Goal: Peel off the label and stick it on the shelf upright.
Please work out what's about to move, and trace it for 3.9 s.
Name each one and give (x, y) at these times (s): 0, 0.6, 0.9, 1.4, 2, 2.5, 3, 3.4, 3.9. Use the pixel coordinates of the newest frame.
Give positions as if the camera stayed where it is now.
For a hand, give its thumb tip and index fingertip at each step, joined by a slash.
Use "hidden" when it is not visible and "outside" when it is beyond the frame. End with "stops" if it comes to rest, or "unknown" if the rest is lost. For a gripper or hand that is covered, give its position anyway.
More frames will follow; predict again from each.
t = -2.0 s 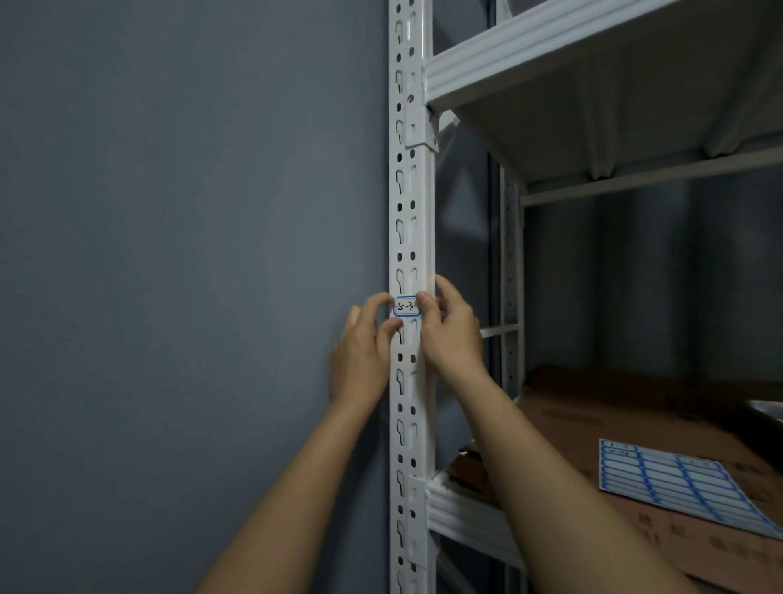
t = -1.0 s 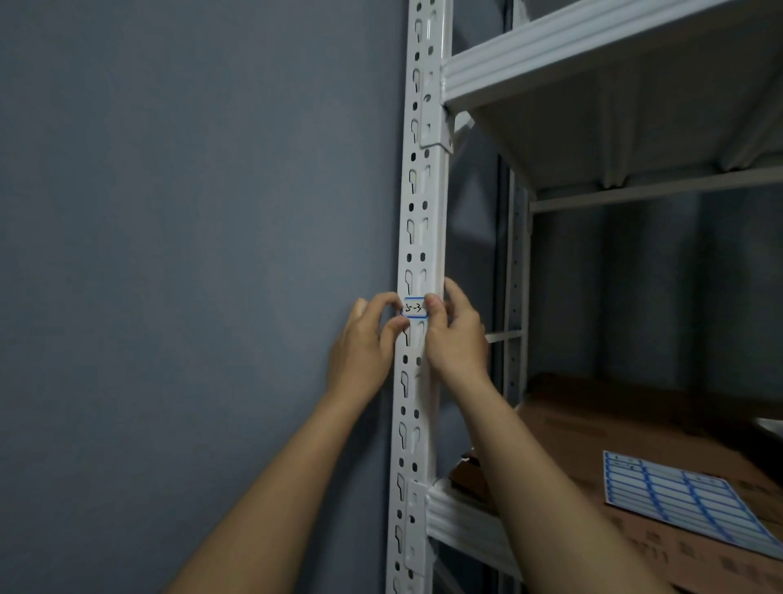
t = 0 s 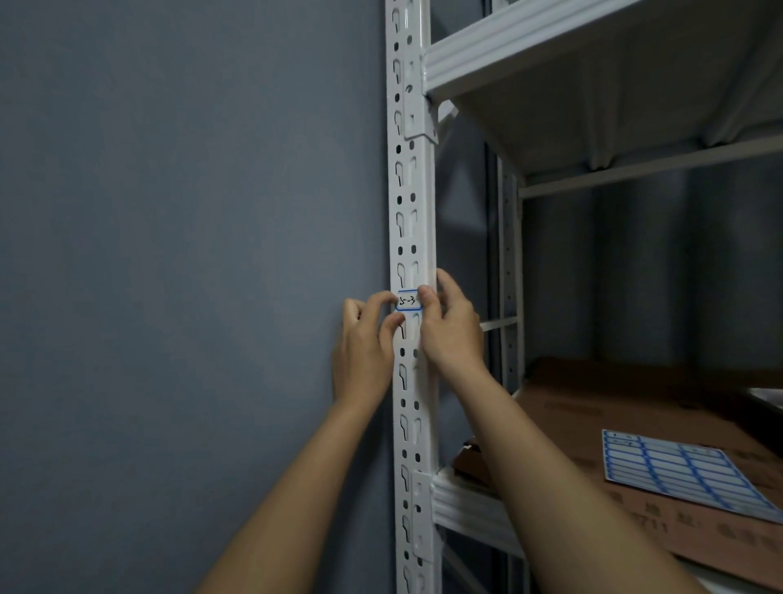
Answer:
left hand: (394, 309)/(394, 297) (397, 311)/(391, 301) (397, 312)/(392, 310) (393, 305)/(391, 307) (391, 306)/(385, 308) (391, 304)/(388, 306) (390, 306)/(386, 308) (391, 312)/(389, 314) (395, 326)/(392, 326)

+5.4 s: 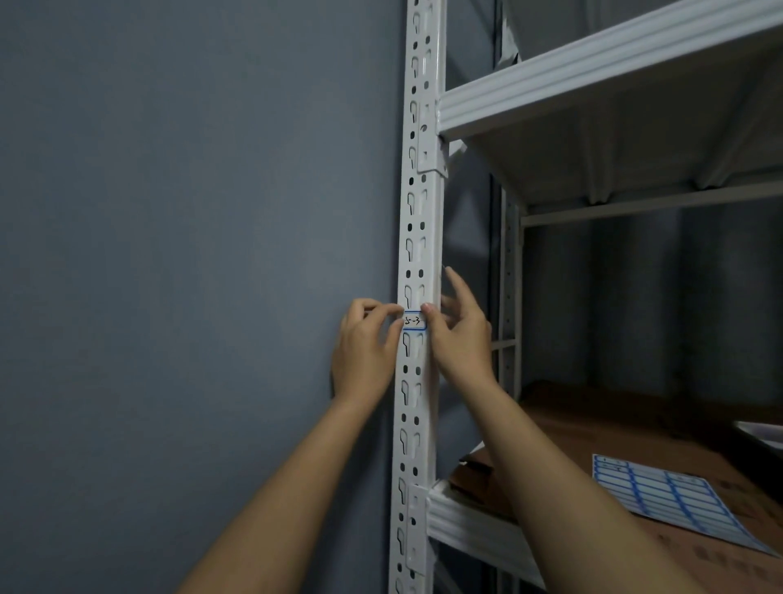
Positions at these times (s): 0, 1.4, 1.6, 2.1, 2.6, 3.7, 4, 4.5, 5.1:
left hand: (402, 316)/(402, 308) (400, 316)/(404, 310) (400, 316)/(397, 309) (398, 316)/(400, 315) (399, 317)/(401, 316) (400, 315)/(404, 310) (401, 317)/(401, 318) (401, 317)/(398, 316) (403, 313)/(392, 320)
right hand: (425, 306)/(445, 265) (422, 305)/(433, 281) (422, 305)/(434, 281) (424, 304)/(436, 284) stops

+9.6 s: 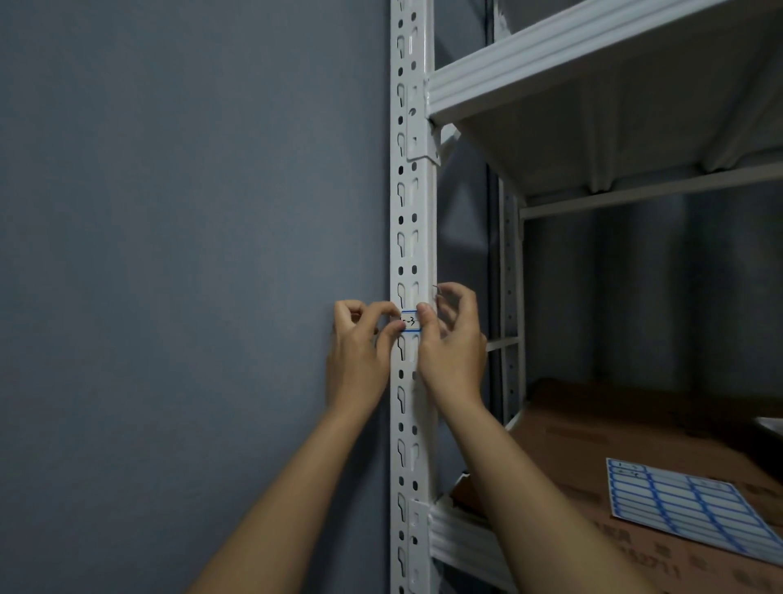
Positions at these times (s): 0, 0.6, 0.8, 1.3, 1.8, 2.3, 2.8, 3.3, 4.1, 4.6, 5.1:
left hand: (401, 317)/(398, 312) (401, 317)/(398, 311) (400, 317)/(399, 315) (400, 319)/(399, 316) (400, 318)/(397, 314) (400, 318)/(394, 315) (398, 319)/(397, 319) (399, 317)/(399, 314) (394, 314)/(387, 321) stops

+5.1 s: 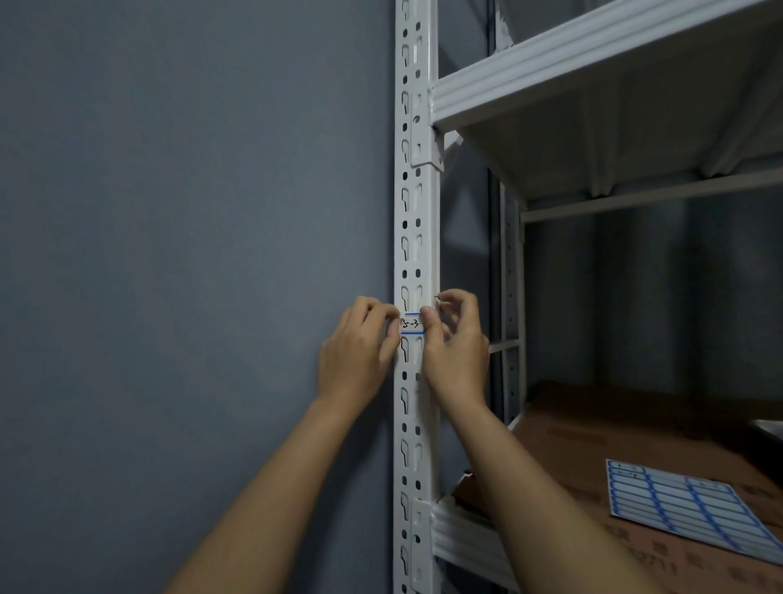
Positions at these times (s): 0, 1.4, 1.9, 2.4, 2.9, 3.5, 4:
left hand: (397, 320)/(392, 318) (397, 329)/(392, 331) (383, 330)/(390, 334) (384, 328)/(389, 331) (382, 336)/(388, 337) (391, 324)/(399, 330) (404, 315)/(406, 317)
right hand: (423, 306)/(435, 297) (422, 307)/(434, 298) (422, 305)/(433, 296) (402, 335)/(396, 329) (394, 338)/(390, 331) (422, 322)/(429, 321) (415, 318)/(419, 322)

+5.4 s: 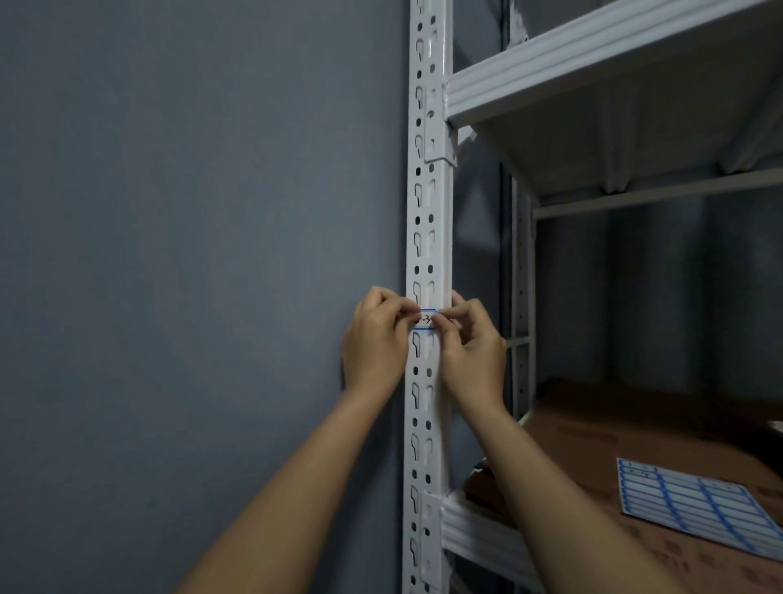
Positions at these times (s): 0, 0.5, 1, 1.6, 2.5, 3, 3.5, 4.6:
left hand: (414, 310)/(415, 313) (400, 304)/(404, 308) (415, 311)/(410, 313) (416, 310)/(406, 308) (416, 310)/(407, 311) (408, 320)/(405, 323) (410, 324)/(407, 327) (414, 338)/(424, 342)
right hand: (435, 318)/(439, 322) (436, 318)/(440, 323) (437, 316)/(442, 324) (438, 315)/(442, 322) (435, 317)/(442, 324) (436, 318)/(441, 325) (436, 316)/(443, 323) (431, 339)/(428, 324)

